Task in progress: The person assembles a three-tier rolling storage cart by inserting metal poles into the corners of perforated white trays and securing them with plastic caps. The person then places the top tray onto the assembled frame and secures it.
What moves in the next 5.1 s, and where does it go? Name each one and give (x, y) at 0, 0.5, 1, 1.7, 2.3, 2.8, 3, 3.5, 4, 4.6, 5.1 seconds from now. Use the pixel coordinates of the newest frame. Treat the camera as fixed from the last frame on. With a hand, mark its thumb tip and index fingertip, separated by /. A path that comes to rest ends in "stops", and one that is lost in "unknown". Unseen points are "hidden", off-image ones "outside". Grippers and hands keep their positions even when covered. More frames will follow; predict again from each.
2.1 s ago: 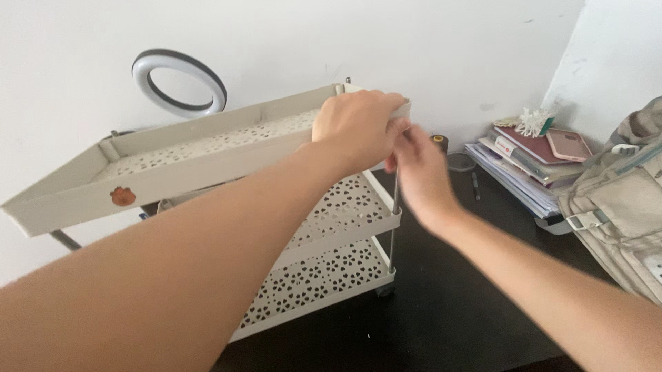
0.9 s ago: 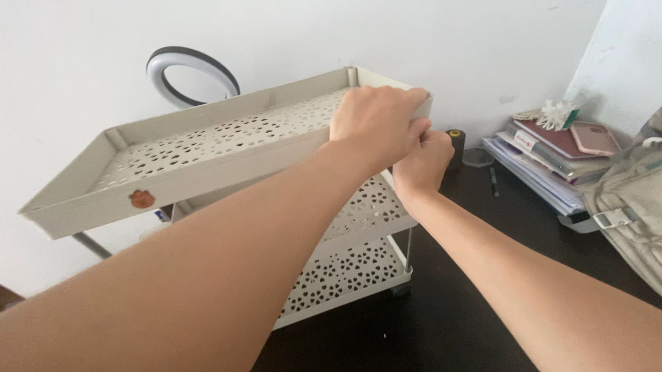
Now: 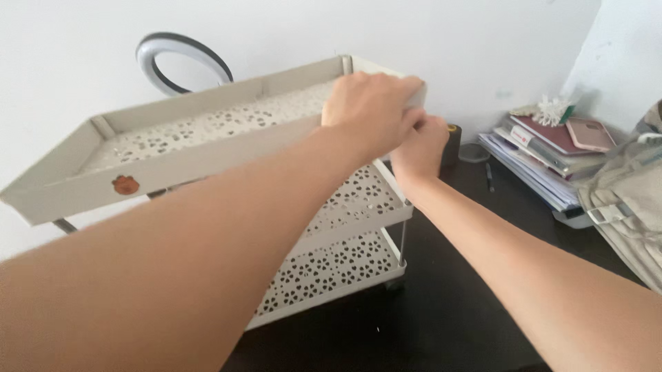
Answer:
white three-tier rolling cart: (269, 194) (268, 193) (255, 204) (176, 224) (175, 229) (178, 231) (180, 228) (188, 226) (197, 224) (142, 250) (190, 229)
left hand: (418, 113)/(408, 90) (413, 111)/(397, 103) (362, 128)/(372, 104) (55, 202)/outside (53, 197)/(79, 195) (60, 203)/(80, 196) (60, 200)/(81, 200) (65, 204)/(91, 198) (83, 200)/(110, 207) (31, 225)/(81, 223) (113, 192)/(131, 206)
right hand: (399, 107)/(394, 133) (392, 120)/(399, 138) (415, 82)/(429, 37) (29, 205)/(77, 166) (5, 202)/(37, 179) (35, 196)/(44, 192) (30, 190)/(33, 181) (59, 190)/(65, 175) (19, 180)/(36, 165) outside (8, 182)/(12, 174)

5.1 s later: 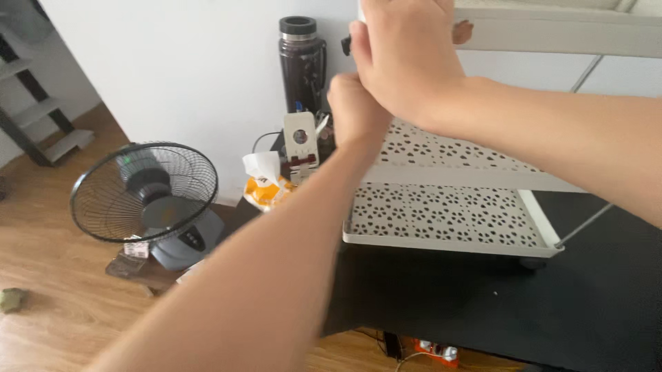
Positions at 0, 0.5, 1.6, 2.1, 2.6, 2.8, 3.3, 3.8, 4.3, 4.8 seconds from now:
white three-tier rolling cart: (471, 126) (475, 126) (467, 119) (474, 124) (476, 119) (471, 114) (490, 113) (493, 122) (504, 120) (525, 120)
left hand: (391, 71)/(388, 91) (396, 58)/(385, 78) (397, 40)/(389, 63) (405, 46)/(397, 69) (391, 72)/(382, 96) (383, 64)/(374, 85) (390, 71)/(386, 103) (385, 89)/(376, 113) (438, 30)/(423, 20) (411, 6)/(402, 40)
right hand: (364, 25)/(369, 19) (366, 17)/(374, 22) (360, 27)/(387, 17) (376, 18)/(383, 15) (368, 26)/outside (368, 34)/outside (363, 41)/(380, 7) (379, 45)/(382, 8) (460, 59)/(478, 20) (534, 58)/(543, 26)

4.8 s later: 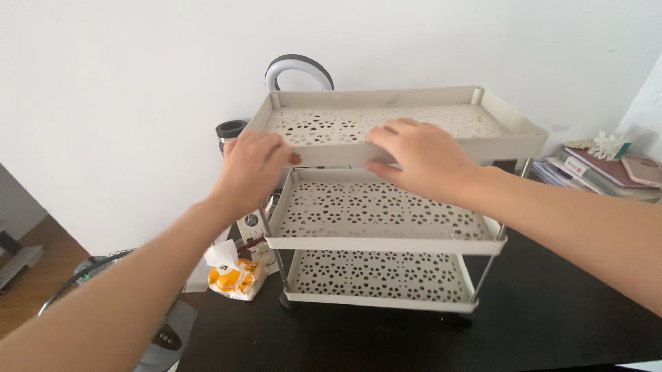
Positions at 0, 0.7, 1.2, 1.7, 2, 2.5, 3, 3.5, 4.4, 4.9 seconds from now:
white three-tier rolling cart: (381, 205) (412, 208) (416, 225) (421, 229) (430, 223) (437, 224) (428, 223) (426, 225) (455, 235) (455, 234)
left hand: (284, 150)/(289, 166) (412, 142)/(396, 168) (403, 150)/(390, 164) (371, 158)/(308, 150) (362, 145)/(355, 151) (390, 154)/(382, 164) (361, 140)/(358, 133) (532, 202)/(486, 204) (507, 194)/(475, 195) (500, 196)/(470, 198)
right hand: (366, 170)/(369, 146) (446, 137)/(446, 148) (458, 174)/(466, 169) (507, 139)/(505, 129) (530, 138)/(520, 133) (520, 144)/(521, 140) (514, 153)/(514, 168) (502, 150)/(497, 169) (465, 228)/(453, 256) (463, 226)/(451, 255)

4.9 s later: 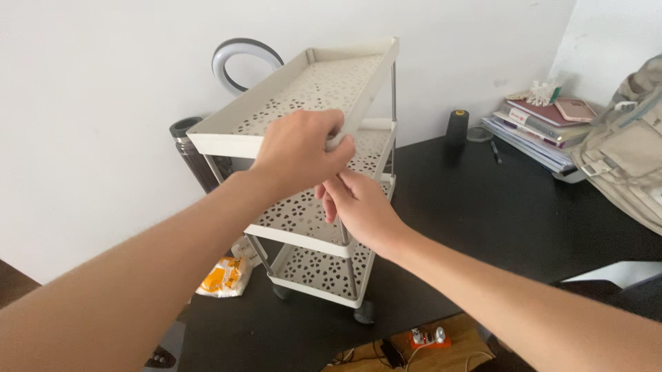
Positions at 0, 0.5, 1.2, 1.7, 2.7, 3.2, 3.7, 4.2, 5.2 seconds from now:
white three-tier rolling cart: (319, 184) (320, 187) (319, 187) (316, 188) (308, 186) (303, 182) (307, 181) stops
left hand: (348, 143)/(329, 150) (349, 140)/(331, 147) (346, 148)/(331, 147) (347, 152)/(328, 147) (338, 144)/(322, 142) (344, 128)/(334, 142) (345, 125)/(326, 140) (343, 125)/(322, 142) (336, 127)/(316, 138)
right hand: (324, 175)/(322, 203) (318, 175)/(322, 205) (317, 176)/(321, 207) (327, 173)/(328, 199) (310, 163)/(308, 185) (313, 168)/(311, 189) (307, 154)/(315, 181) (298, 164)/(307, 167) (295, 158)/(299, 176)

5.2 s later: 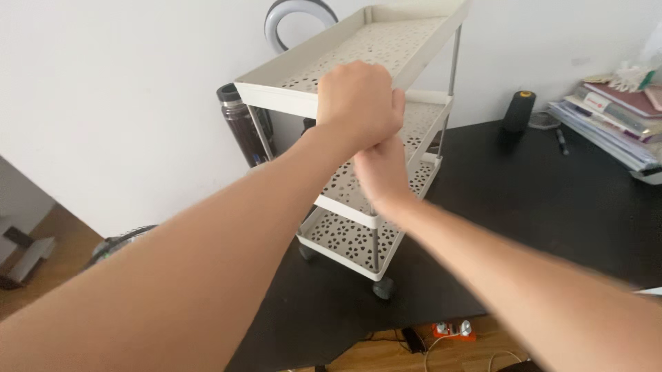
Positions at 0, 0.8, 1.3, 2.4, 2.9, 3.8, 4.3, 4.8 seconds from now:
white three-tier rolling cart: (360, 150) (360, 150) (356, 150) (345, 147) (355, 150) (368, 159) (353, 149) (360, 146)
left hand: (396, 94)/(372, 106) (389, 96)/(368, 104) (385, 95)/(365, 105) (311, 123)/(290, 116) (343, 108)/(331, 85) (387, 113)/(389, 83) (478, 77)/(488, 44) (519, 68)/(500, 50)
right hand: (349, 125)/(350, 146) (343, 128)/(349, 137) (345, 127)/(349, 164) (377, 94)/(366, 59) (380, 92)/(377, 69) (451, 101)/(463, 54) (479, 109)/(475, 108) (498, 75)/(483, 89)

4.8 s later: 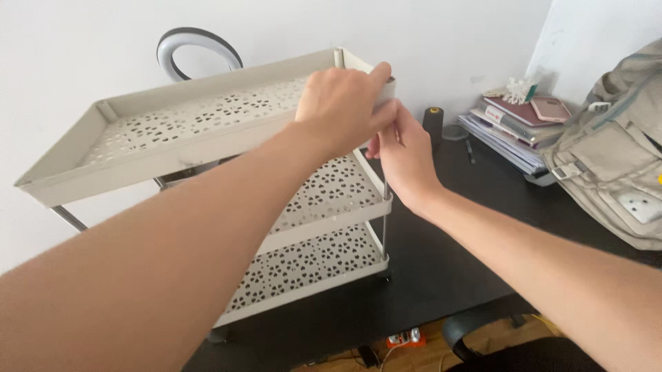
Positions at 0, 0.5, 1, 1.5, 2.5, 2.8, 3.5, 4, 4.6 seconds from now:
right hand: (379, 114)/(371, 127) (380, 120)/(368, 134) (378, 117)/(364, 130) (379, 121)/(365, 126) (386, 117)/(373, 126) (384, 120)/(373, 126) (393, 111)/(388, 114) (394, 111)/(390, 117) (378, 122)/(370, 120)

